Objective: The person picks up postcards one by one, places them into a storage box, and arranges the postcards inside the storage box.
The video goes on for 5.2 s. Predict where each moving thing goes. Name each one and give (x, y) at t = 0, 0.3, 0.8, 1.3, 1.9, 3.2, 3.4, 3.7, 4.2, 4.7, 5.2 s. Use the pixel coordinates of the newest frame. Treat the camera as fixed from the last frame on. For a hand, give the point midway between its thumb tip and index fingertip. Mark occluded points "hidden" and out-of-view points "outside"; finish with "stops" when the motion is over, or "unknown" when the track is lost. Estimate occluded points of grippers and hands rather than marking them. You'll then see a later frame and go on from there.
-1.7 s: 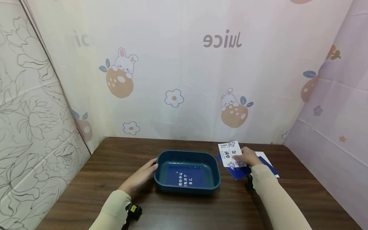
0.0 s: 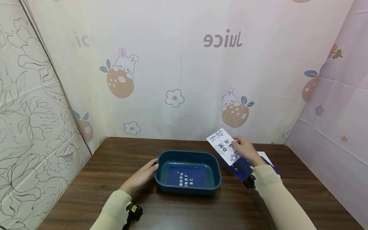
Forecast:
white postcard with purple characters: (225, 147) (218, 149) (211, 152) (202, 157) (191, 161) (187, 173) (187, 174) (187, 174) (186, 177) stops
right hand: (238, 139) (231, 139) (222, 142) (210, 145) (198, 150) (193, 162) (193, 163) (192, 163) (192, 166) (196, 164) (205, 157)

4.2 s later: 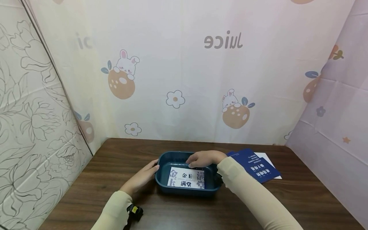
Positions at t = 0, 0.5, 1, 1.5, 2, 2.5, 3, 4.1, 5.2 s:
right hand: (193, 167) (196, 165) (205, 158) (220, 154) (232, 156) (246, 161) (253, 163) (246, 159) (244, 158)

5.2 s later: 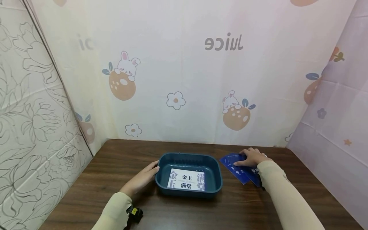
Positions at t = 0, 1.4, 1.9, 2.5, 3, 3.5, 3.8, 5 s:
blue postcard with small text: (244, 161) (244, 162) (243, 159) (242, 157) (237, 154) (230, 151) (223, 151) (192, 164)
right hand: (245, 160) (248, 159) (253, 152) (253, 150) (247, 145) (240, 141) (233, 141) (199, 153)

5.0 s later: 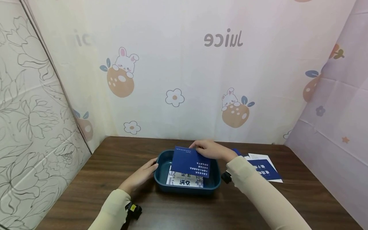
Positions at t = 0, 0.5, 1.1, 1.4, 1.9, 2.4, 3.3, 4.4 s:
blue postcard with small text: (191, 162) (188, 171) (187, 176) (186, 176) (185, 179) stops
right hand: (198, 150) (195, 159) (194, 165) (193, 168) (192, 171) (194, 171) (218, 152) (250, 160)

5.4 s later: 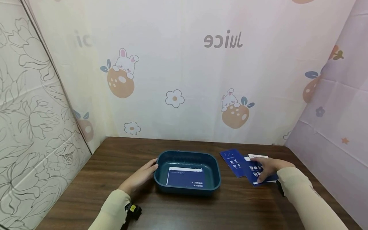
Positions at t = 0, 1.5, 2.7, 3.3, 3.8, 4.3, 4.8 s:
blue postcard with large text: (259, 171) (263, 167) (245, 154) (230, 151) (213, 154) (202, 156) (192, 161)
right hand: (260, 171) (264, 160) (250, 142) (235, 140) (219, 142) (207, 145) (198, 149)

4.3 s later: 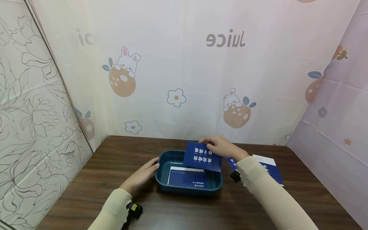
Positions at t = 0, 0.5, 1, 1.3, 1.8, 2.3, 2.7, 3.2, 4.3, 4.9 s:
blue postcard with large text: (203, 156) (193, 161) (189, 166) (187, 169) (188, 172) (188, 175) (187, 178) stops
right hand: (208, 145) (199, 148) (194, 155) (193, 157) (193, 161) (193, 164) (193, 164) (197, 162) (241, 154) (261, 162)

